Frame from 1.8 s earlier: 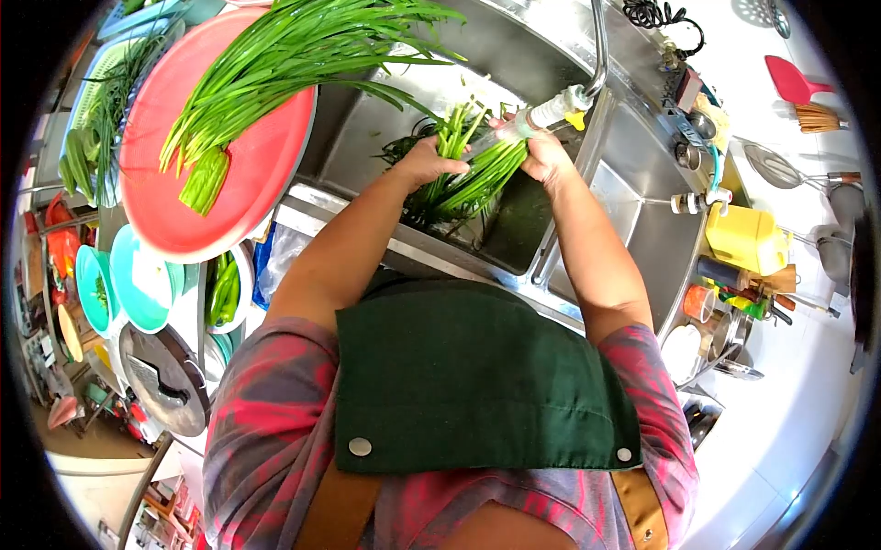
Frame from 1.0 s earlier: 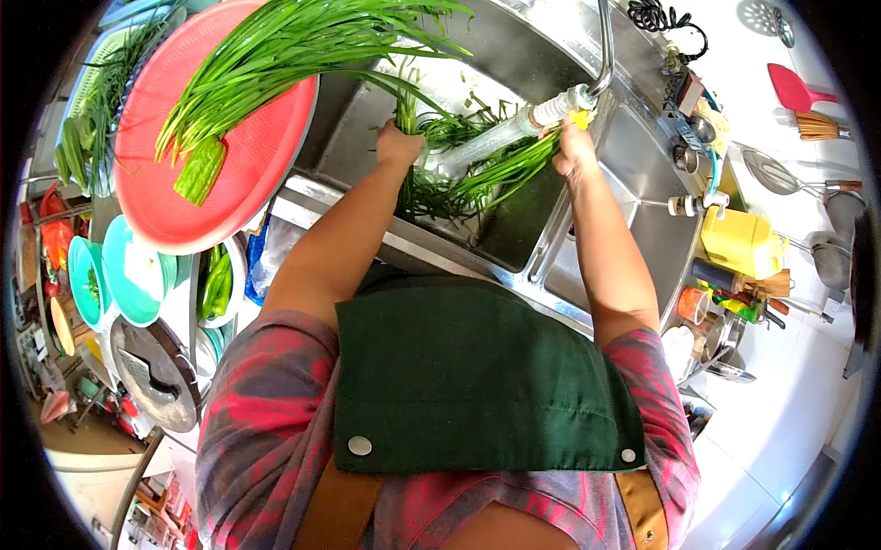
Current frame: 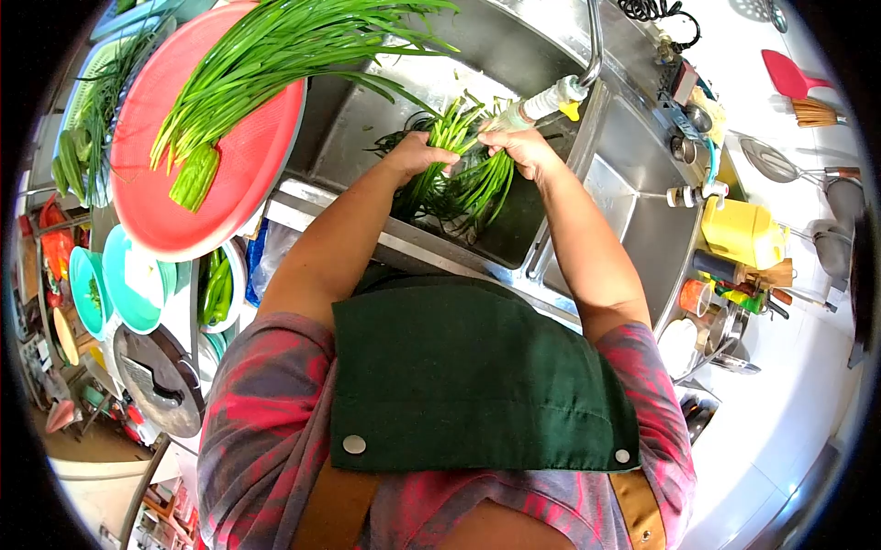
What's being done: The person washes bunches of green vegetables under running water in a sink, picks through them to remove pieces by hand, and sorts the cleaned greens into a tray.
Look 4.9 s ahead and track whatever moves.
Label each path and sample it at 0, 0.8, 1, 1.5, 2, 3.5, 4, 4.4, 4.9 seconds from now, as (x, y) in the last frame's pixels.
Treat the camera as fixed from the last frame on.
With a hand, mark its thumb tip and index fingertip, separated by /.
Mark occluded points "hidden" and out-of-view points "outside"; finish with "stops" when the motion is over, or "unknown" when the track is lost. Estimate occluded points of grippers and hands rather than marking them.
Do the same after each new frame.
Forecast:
bunch of green chives: (468, 165) (467, 170) (465, 173) (473, 175) (462, 174) (470, 174) (481, 175) stops
left hand: (459, 159)/(457, 152) (456, 163)/(453, 158) (459, 157)/(460, 154) (448, 153)/(446, 149) (452, 151)/(453, 150) (469, 149)/(459, 162) (435, 126)/(426, 118) (459, 161)/(451, 148) (452, 149)/(442, 144)
right hand: (483, 133)/(486, 128) (483, 137)/(482, 141) (489, 127)/(480, 141) (521, 130)/(517, 134) (493, 125)/(485, 131) (482, 126)/(480, 128) (520, 128)/(522, 122) (511, 131)/(510, 126) (506, 143)/(507, 139)

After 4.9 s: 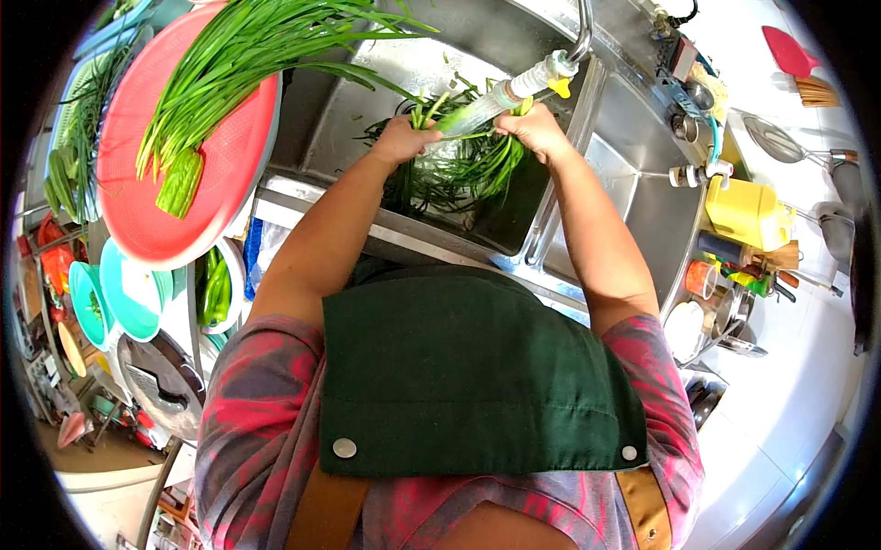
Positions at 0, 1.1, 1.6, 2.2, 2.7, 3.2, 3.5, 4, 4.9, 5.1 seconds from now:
bunch of green chives: (475, 157) (473, 160) (461, 164) (462, 172) (434, 167) (462, 169) (471, 171) (454, 171) (464, 164) (475, 167)
left hand: (441, 134)/(432, 130) (423, 120)/(422, 118) (444, 139)/(452, 142) (440, 143)/(449, 137) (425, 137)/(438, 127) (454, 149)/(451, 145) (435, 136)/(428, 135) (441, 117)/(455, 116) (454, 140)/(455, 129) (459, 140)/(451, 131)
right hand: (498, 125)/(499, 121) (513, 105)/(506, 100) (465, 117)/(465, 113) (460, 152)/(459, 147) (436, 159)/(444, 154) (454, 142)/(459, 138) (469, 145)/(467, 145) (431, 153)/(435, 145) (470, 120)/(471, 126) (466, 132)/(460, 131)

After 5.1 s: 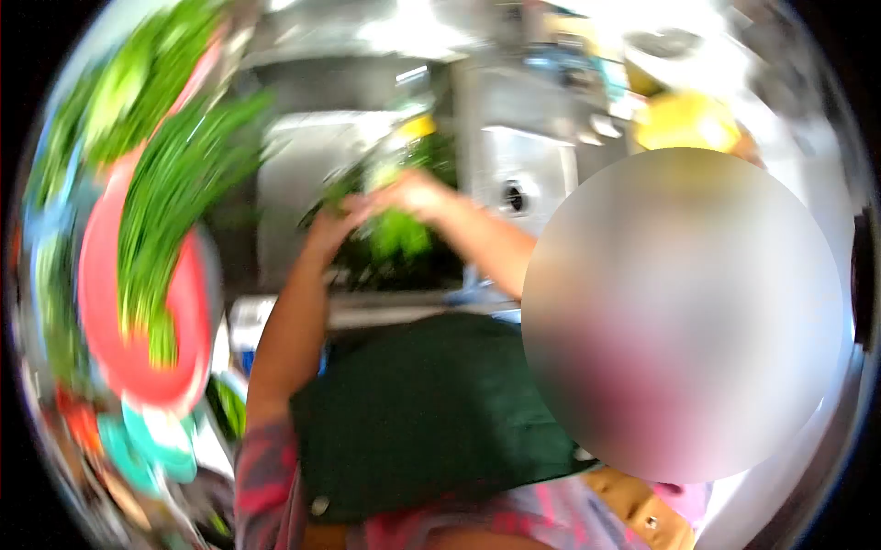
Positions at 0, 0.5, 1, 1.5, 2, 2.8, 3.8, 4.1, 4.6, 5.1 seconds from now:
bunch of green chives: (396, 227) (381, 229) (390, 225) (385, 230) (384, 227) (392, 220) (381, 215) (382, 212) (397, 203) (388, 206)
left hand: (370, 212)/(363, 203) (359, 217)/(358, 213) (355, 209)/(355, 207) (371, 222)/(376, 212) (361, 214)/(358, 212) (354, 206)/(342, 201) (357, 217)/(343, 201) (343, 223)/(330, 207) (355, 208)/(346, 197) (356, 209)/(351, 203)
right hand: (373, 200)/(370, 200) (382, 206)/(384, 198) (390, 182)/(396, 174) (368, 187)/(371, 186) (379, 181)/(381, 184) (381, 195)/(382, 193) (381, 175)/(381, 166) (402, 158)/(400, 152) (432, 125)/(420, 134) (419, 131)/(402, 140)

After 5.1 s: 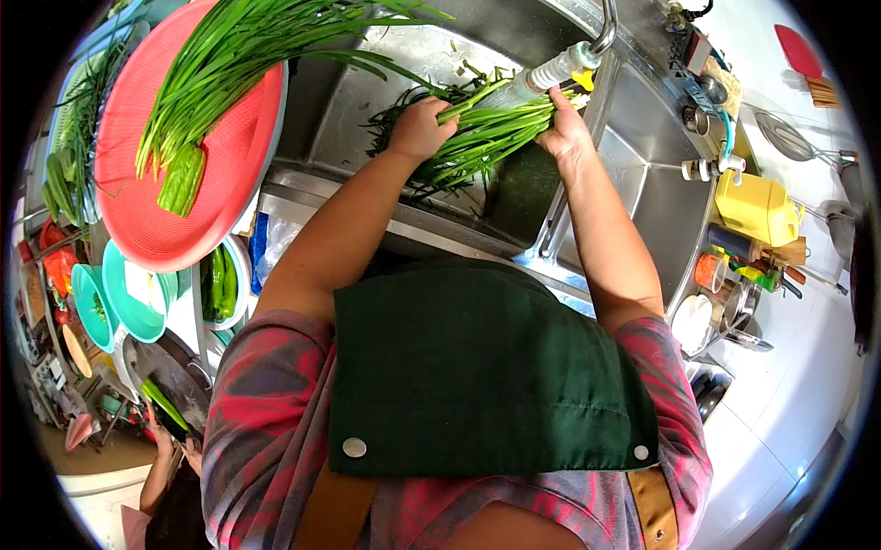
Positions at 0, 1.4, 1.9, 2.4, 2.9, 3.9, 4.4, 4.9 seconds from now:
bunch of green chives: (489, 135) (504, 136) (479, 147) (484, 151) (486, 151) (482, 154) (481, 155) (487, 133)
left hand: (458, 123)/(452, 114) (441, 115)/(429, 120) (471, 136)/(471, 140) (460, 126)/(472, 119) (467, 129)/(466, 126) (464, 118)/(466, 118) (466, 123)/(461, 134) (509, 161)/(506, 146)
right hand: (552, 82)/(529, 81) (560, 89)/(558, 85) (478, 98)/(481, 102) (493, 118)/(486, 111) (490, 124)/(484, 119) (479, 117)/(483, 115) (472, 119)/(472, 118) (469, 108)/(481, 96)

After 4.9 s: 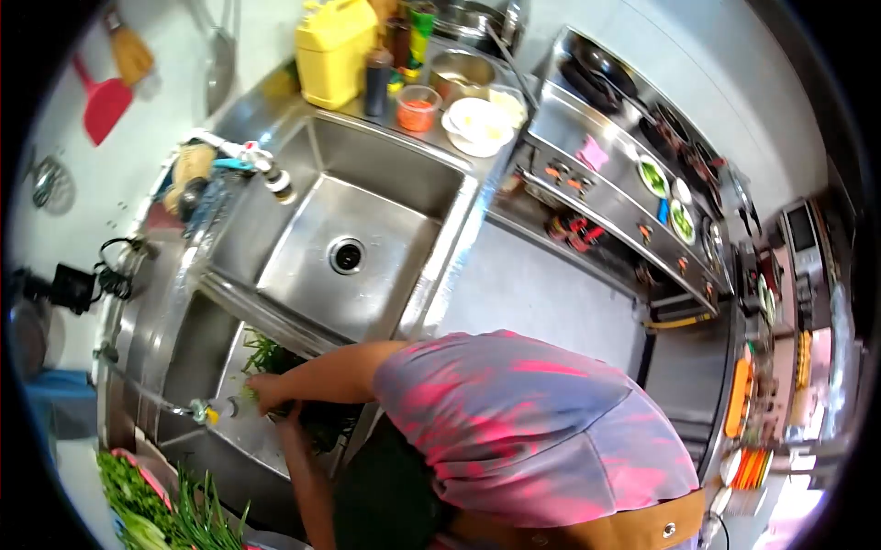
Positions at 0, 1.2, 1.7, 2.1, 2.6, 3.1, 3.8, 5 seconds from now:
bunch of green chives: (282, 406) (126, 491) (177, 537) outside outside outside outside outside
swivel faucet with filter nozzle: (154, 397) (154, 397) (145, 413) (164, 334) (142, 279) stops
left hand: (297, 400)/(291, 390) (101, 499)/(97, 494) outside outside outside outside outside outside
right hand: (266, 417)/(258, 400) (260, 380)/(255, 376) (196, 428)/(185, 423) (189, 322)/(182, 312) (158, 266)/(155, 255) (182, 445)/(174, 446) (215, 529)/(207, 529) (219, 526)/(210, 528)

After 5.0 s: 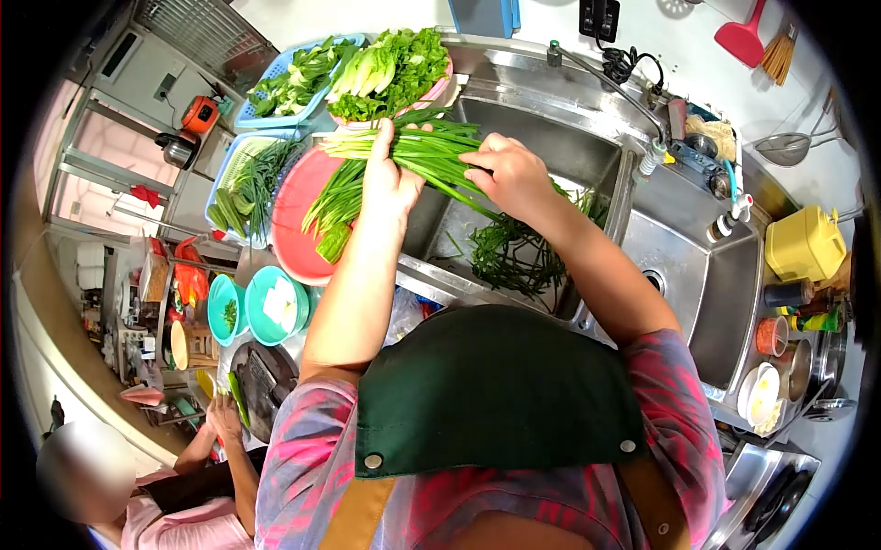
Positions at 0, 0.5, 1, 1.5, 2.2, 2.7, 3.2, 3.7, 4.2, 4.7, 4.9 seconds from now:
bunch of green chives: (429, 157) (441, 166) (454, 190) (460, 198) (429, 156) (441, 164) (430, 148) (452, 147) (440, 142) (446, 159) (449, 165)
left hand: (384, 122)/(404, 121) (405, 131)/(429, 127) (433, 138)/(447, 147) (439, 135)/(456, 145) (347, 115)/(374, 111) (364, 114)/(388, 111) (343, 124)/(376, 117) (353, 126)/(385, 119) (352, 137)/(383, 124) (386, 130)/(410, 126) (401, 132)/(414, 125)
right hand: (472, 172)/(466, 160) (461, 177)/(463, 169) (486, 160)/(483, 156) (488, 155)/(490, 153) (566, 157)/(563, 143) (477, 164)/(477, 159) (510, 177)/(504, 169) (475, 190)/(479, 187) (493, 258)/(493, 253) (506, 170)/(499, 149) (505, 171)/(497, 156)

